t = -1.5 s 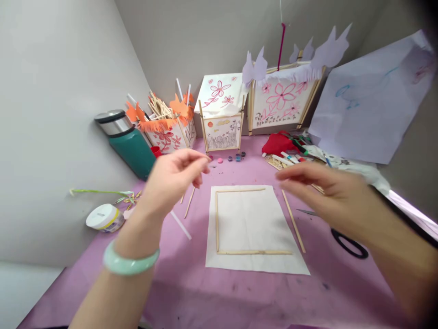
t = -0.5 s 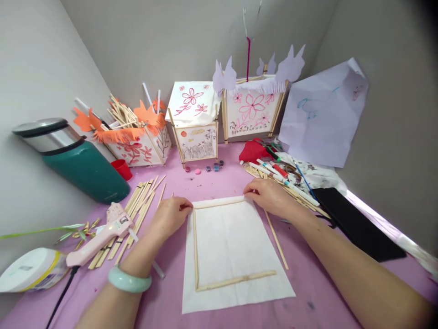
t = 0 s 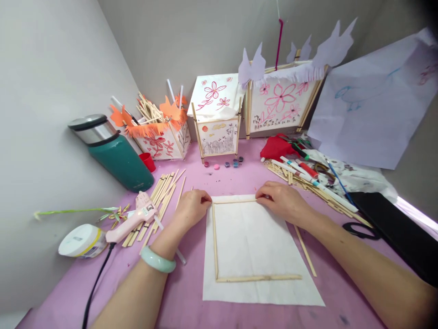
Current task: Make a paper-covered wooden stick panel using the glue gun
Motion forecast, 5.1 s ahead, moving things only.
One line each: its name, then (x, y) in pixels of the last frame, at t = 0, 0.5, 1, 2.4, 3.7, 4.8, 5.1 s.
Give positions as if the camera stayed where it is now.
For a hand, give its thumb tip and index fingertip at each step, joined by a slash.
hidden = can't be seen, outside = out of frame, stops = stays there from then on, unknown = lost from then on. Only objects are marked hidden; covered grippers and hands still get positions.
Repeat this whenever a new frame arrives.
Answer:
wooden stick: (235, 202) (236, 203) (239, 191) (237, 202) (241, 202) stops
wooden stick: (258, 278) (258, 278) (258, 278) (258, 278) (258, 278) (249, 279) (248, 279)
left hand: (207, 202)/(212, 203) (209, 202)/(214, 203) (210, 202)/(213, 203) (210, 201)/(214, 203) (221, 230)/(225, 235) (200, 272)/(219, 275) (199, 269)/(217, 275)
right hand: (261, 197)/(258, 201) (262, 197)/(259, 202) (267, 190)/(262, 193) (263, 198)/(258, 202) (295, 229)/(308, 243) (262, 276)/(263, 285) (261, 276)/(261, 285)

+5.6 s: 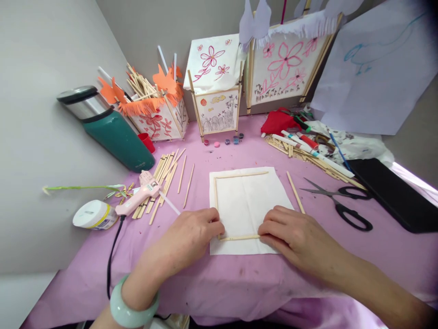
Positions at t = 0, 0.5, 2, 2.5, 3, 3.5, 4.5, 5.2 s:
wooden stick: (242, 175) (242, 175) (242, 175) (242, 175) (242, 175) (242, 175) (259, 172) (260, 174)
wooden stick: (250, 238) (260, 235) (256, 237) stops
wooden stick: (296, 194) (306, 198) (299, 198) stops
left hand: (206, 230)/(222, 236) (227, 223)/(231, 228) (240, 233)/(244, 243) (238, 233)/(242, 243) (237, 232)/(241, 239) (270, 229)/(267, 235) (254, 176)/(257, 177) (253, 172)/(259, 175)
right hand: (263, 233)/(263, 241) (301, 198)/(310, 210) (292, 200)/(299, 210) (291, 199)/(295, 209) (289, 198)/(292, 209) (289, 198)/(289, 207) stops

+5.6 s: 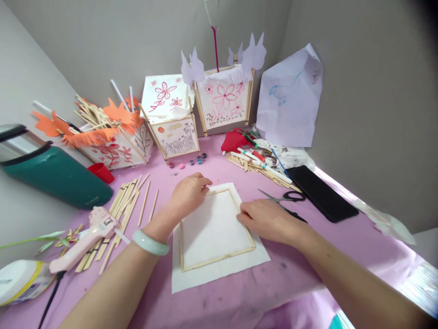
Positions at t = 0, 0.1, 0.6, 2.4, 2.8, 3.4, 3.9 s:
wooden stick: (240, 216) (234, 228) stops
pink hot glue gun: (93, 233) (93, 233) (93, 233) (82, 233) (66, 272) (256, 303) (190, 308)
left hand: (205, 188)/(212, 186) (200, 187)/(207, 185) (161, 250)/(170, 248) (71, 253)/(74, 239) outside/(35, 303) outside outside
right hand: (242, 211)/(248, 222) (241, 211)/(249, 222) (260, 227)/(271, 238) (266, 233)/(270, 239) (289, 255)/(285, 256) outside/(214, 277) outside/(157, 309)

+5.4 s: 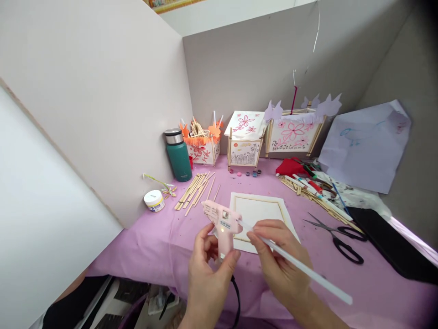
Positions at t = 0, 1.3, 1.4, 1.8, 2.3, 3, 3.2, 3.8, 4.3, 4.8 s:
wooden stick: (235, 204) (235, 204) (235, 204) (235, 204) (243, 204) (236, 204) (235, 204) (234, 204) (230, 203) (236, 195)
pink hot glue gun: (224, 224) (294, 233) (293, 230) (284, 223) (281, 222) (279, 222) (278, 222) (274, 210) (271, 211) (277, 212)
translucent glue stick: (296, 261) (372, 259) (367, 254) (348, 242) (345, 241) (344, 238) (344, 238) (335, 225) (331, 223) (344, 233)
left hand: (234, 248)/(214, 225) (236, 210)/(234, 214) (236, 211)/(233, 214) (238, 211)/(231, 215) (236, 210)/(232, 214) (228, 207)/(228, 212) (228, 208)/(227, 214) (228, 208)/(226, 212) (223, 206)/(222, 211) (232, 200)/(228, 207)
right hand: (252, 236)/(252, 232) (284, 229)/(274, 232) (284, 226)/(273, 229) (275, 218)/(267, 222) (272, 218)/(265, 223) (270, 218)/(262, 224) (268, 217)/(260, 225) (264, 204)/(259, 206) (262, 206)/(256, 211) (268, 208)/(258, 212)

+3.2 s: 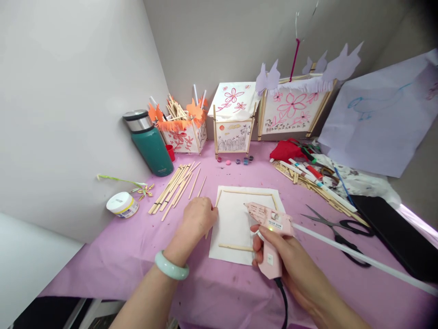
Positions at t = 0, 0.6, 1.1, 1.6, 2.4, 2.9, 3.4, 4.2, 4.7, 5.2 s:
wooden stick: (214, 213) (213, 213) (207, 211) (206, 212) (219, 250) (220, 250) (219, 249) (222, 247) (224, 251) (224, 252)
pink hot glue gun: (272, 228) (266, 212) (263, 213) (269, 217) (287, 238) (286, 236) (287, 236) (290, 235) stops
translucent glue stick: (363, 258) (350, 237) (343, 233) (366, 255) (411, 281) (403, 273) (402, 272) (407, 272) (412, 274) (414, 275)
left hand: (212, 208)/(211, 215) (212, 208)/(211, 212) (206, 206)/(205, 211) (213, 202)/(209, 210) (234, 234)/(233, 228) (235, 235)/(235, 230) (235, 236)/(235, 230) (236, 234)/(237, 228) (235, 234)/(237, 246) (233, 234)/(240, 233)
right hand: (259, 224)/(249, 230) (254, 206)/(247, 207) (252, 209)/(245, 213) (258, 214)/(246, 216) (274, 233)/(252, 247) (270, 232)/(257, 251) (268, 232)/(259, 251) (271, 231)/(262, 253) stops

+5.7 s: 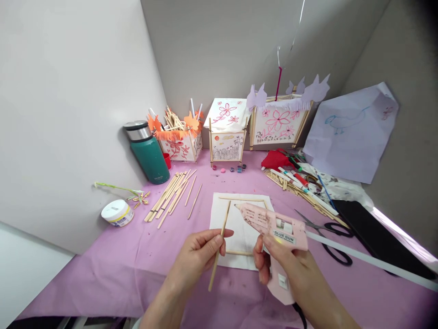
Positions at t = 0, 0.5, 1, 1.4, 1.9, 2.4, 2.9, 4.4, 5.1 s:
wooden stick: (220, 246) (220, 240) (220, 239) (208, 215) (203, 207) stops
pink hot glue gun: (279, 236) (278, 232) (275, 233) (275, 238) (264, 261) (264, 261) (265, 260) (266, 257) (268, 258)
translucent glue stick: (372, 260) (367, 256) (364, 255) (355, 255) (340, 269) stops
left hand: (227, 234)/(234, 235) (228, 233)/(229, 233) (228, 236)/(227, 235) (215, 208)/(213, 215) (210, 197)/(202, 206) (209, 198)/(200, 206) (207, 198)/(199, 208) (205, 198)/(198, 206) (202, 199)/(204, 197)
right hand: (262, 232)/(256, 255) (262, 229)/(255, 253) (259, 231)/(254, 254) (260, 238)/(255, 260) (248, 266)/(248, 299) (247, 267)/(250, 304) (247, 266)/(251, 302) (249, 264)/(251, 295) (249, 266)/(256, 307)

